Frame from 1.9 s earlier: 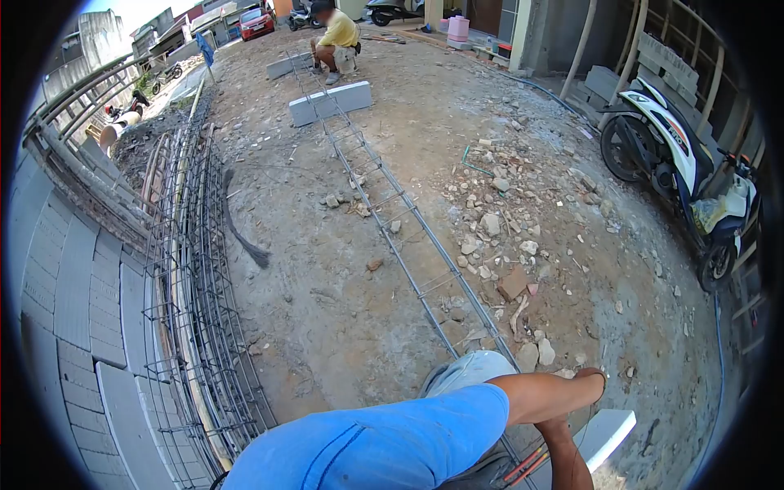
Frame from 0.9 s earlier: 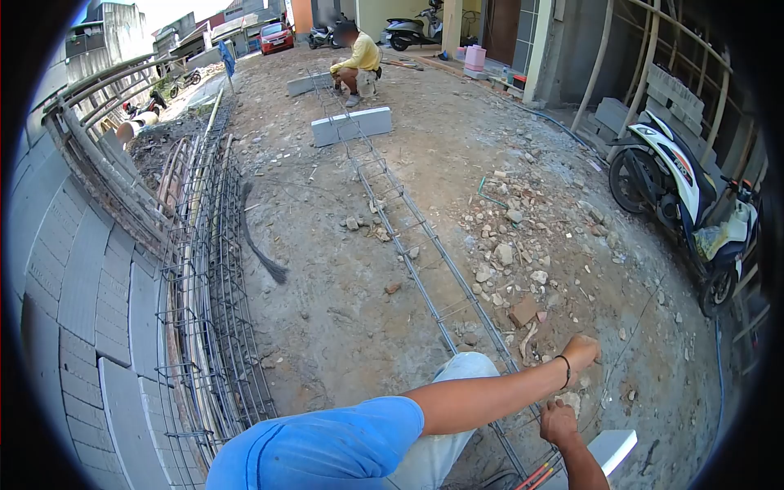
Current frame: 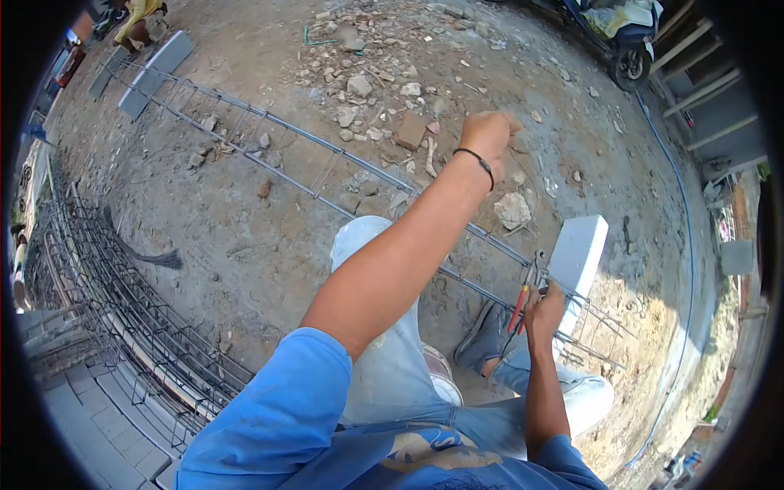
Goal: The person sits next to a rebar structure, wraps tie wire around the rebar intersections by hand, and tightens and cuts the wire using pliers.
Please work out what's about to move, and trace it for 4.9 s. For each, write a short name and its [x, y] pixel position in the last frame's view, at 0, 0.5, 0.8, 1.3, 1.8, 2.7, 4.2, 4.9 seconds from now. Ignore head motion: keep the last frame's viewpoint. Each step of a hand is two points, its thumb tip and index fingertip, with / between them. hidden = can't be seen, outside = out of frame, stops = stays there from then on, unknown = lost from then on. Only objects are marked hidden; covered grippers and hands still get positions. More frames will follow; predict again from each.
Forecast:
red and yellow handled pliers: [527, 292] [536, 284] [538, 292] [544, 244] [520, 221] stops
thin tie wire: [537, 171] [535, 197] [529, 192] [556, 228] [523, 208] [516, 209] [517, 188] [532, 236]
left hand: [511, 118]/[515, 117] [502, 111]/[511, 110] [495, 105]/[506, 103] [562, 234]/[565, 234] [551, 225]/[546, 216] [547, 217]/[540, 212] [529, 177]/[522, 171] [534, 158]/[540, 155]
right hand: [534, 288]/[548, 281] [525, 298]/[535, 299] [536, 300]/[544, 295] [556, 255]/[558, 248] [540, 222]/[534, 204] [542, 217]/[533, 195] [553, 240]/[556, 230] [529, 219]/[554, 223]

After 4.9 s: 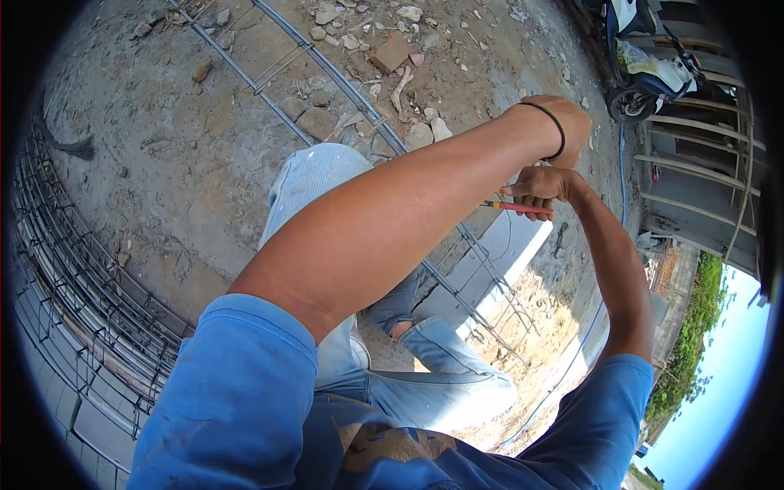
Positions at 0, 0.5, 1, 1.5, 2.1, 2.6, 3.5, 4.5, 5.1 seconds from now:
red and yellow handled pliers: [503, 205] [501, 190] [495, 197] [487, 223] [494, 202] [549, 200] [448, 253] [440, 245] [440, 245]
thin tie wire: [510, 227] [506, 222] [521, 163] [528, 116] [506, 145] [529, 176] [610, 201] [573, 333] [478, 318]
left hand: [551, 149]/[553, 146] [557, 137]/[556, 136] [560, 130]/[559, 124] [533, 24]/[531, 27] [520, 21]/[517, 19] [560, 117]/[543, 122] [632, 179]/[615, 196] [568, 304]/[568, 331] [475, 319]/[478, 318]
right hand: [504, 201]/[526, 216] [513, 183]/[513, 163] [514, 209]/[523, 207] [496, 258]/[502, 253] [505, 213]/[522, 220] [550, 205]/[538, 221] [449, 272]/[470, 265] [583, 344]/[583, 326] [486, 295]/[483, 292]

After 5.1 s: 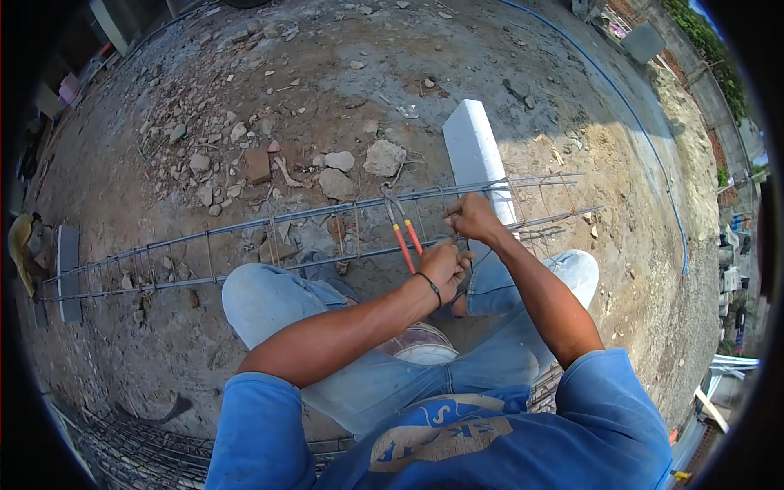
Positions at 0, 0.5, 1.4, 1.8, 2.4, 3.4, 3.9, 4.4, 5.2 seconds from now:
red and yellow handled pliers: [402, 228] [402, 228] [399, 223] [391, 234] [474, 195] [501, 198] stops
thin tie wire: [466, 243] [448, 235] [458, 228] [456, 226] [452, 228] [450, 225] [436, 199] [447, 203] [445, 194]
left hand: [457, 248]/[462, 243] [439, 232]/[447, 230] [436, 216]/[429, 207] [438, 205]/[435, 201] [429, 219]/[427, 214] [433, 216]/[433, 206] [434, 214]/[433, 205] [440, 205]/[441, 196] [443, 198]/[447, 190]
right hand: [452, 220]/[449, 221] [436, 204]/[438, 205] [394, 278]/[408, 255] [413, 274]/[419, 256] [483, 210]/[489, 204] [500, 223]/[516, 210] [424, 185]/[431, 184] [446, 178]/[450, 186] [443, 199]/[433, 193]

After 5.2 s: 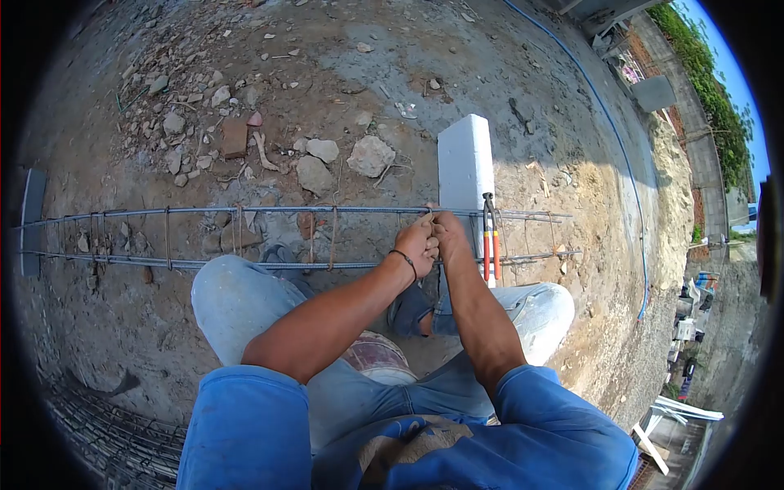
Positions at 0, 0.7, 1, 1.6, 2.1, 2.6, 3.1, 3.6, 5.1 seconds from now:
red and yellow handled pliers: [491, 236] [491, 236] [491, 236] [491, 236] [491, 236] [491, 236] [491, 236] [491, 236] [459, 194]
thin tie wire: [432, 216] [433, 217] [430, 212] [463, 196] [455, 187] [383, 198] [390, 195] [423, 180] [403, 185]
left hand: [432, 224]/[437, 215] [431, 227]/[432, 215] [417, 201]/[424, 195] [457, 162]/[469, 160] [451, 141]/[447, 140] [362, 140]/[364, 145] [385, 121]/[388, 127] [342, 100]/[360, 95] [320, 87]/[338, 78]
right hand: [427, 217]/[418, 210] [431, 198]/[435, 195] [437, 213]/[439, 211] [426, 226]/[419, 204] [421, 204]/[414, 191] [431, 216]/[429, 210] [427, 210]/[429, 204] [437, 233]/[444, 218] [482, 190]/[482, 182]

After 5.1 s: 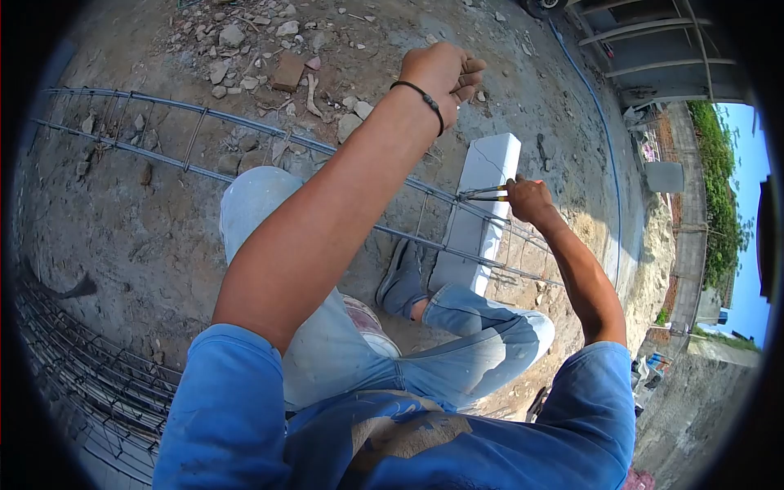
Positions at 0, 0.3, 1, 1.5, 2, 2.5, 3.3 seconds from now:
red and yellow handled pliers: [492, 194] [491, 189] [494, 203] [499, 190] [502, 196] [487, 178] [491, 182]
thin tie wire: [489, 159] [483, 146] [487, 154] [454, 144] [452, 135] stops
left hand: [458, 55]/[471, 56] [454, 50]/[467, 53] [457, 70]/[470, 72] [458, 50]/[473, 52] [449, 36]/[464, 36] [447, 37]/[463, 38] [452, 41]/[468, 40]
right hand: [514, 197]/[515, 191] [507, 177]/[513, 178] [506, 204]/[515, 201] [523, 200]/[526, 190] [498, 180]/[524, 199] [492, 164]/[488, 146] [501, 172]/[495, 152]

